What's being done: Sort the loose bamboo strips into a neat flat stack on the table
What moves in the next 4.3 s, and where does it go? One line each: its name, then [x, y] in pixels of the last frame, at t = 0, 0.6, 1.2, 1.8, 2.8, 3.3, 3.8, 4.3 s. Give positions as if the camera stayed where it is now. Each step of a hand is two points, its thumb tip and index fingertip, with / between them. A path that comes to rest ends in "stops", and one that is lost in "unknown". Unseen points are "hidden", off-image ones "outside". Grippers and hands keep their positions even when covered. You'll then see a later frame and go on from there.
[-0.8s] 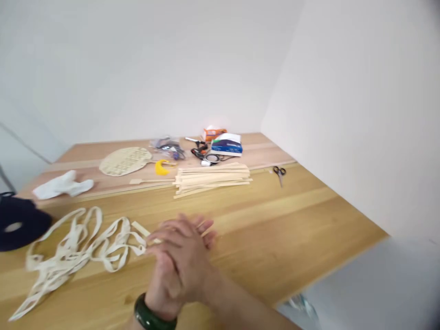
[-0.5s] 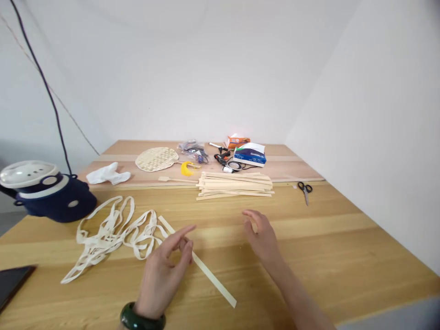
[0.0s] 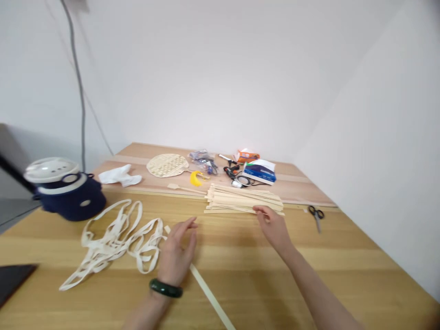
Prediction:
single flat bamboo strip: [199, 279] [184, 271] [206, 276] [198, 266] [183, 267] [192, 287] [191, 291] [189, 291]
white cloth glove: [120, 176] [120, 176] [120, 176] [120, 176] [225, 208] [261, 248] [246, 251] hidden
left hand: [193, 231]/[194, 219] [143, 235]/[141, 225] [174, 251]/[175, 240] [211, 261]/[209, 233] [197, 258]/[205, 233] [197, 248]/[203, 233] [188, 245]/[196, 231] [190, 244]/[195, 230]
right hand: [258, 212]/[251, 210] [198, 270]/[197, 273] [202, 268]/[199, 268] [200, 202]/[192, 198] [236, 213]/[236, 208] [260, 265]/[252, 246] [240, 280]/[236, 256] unknown

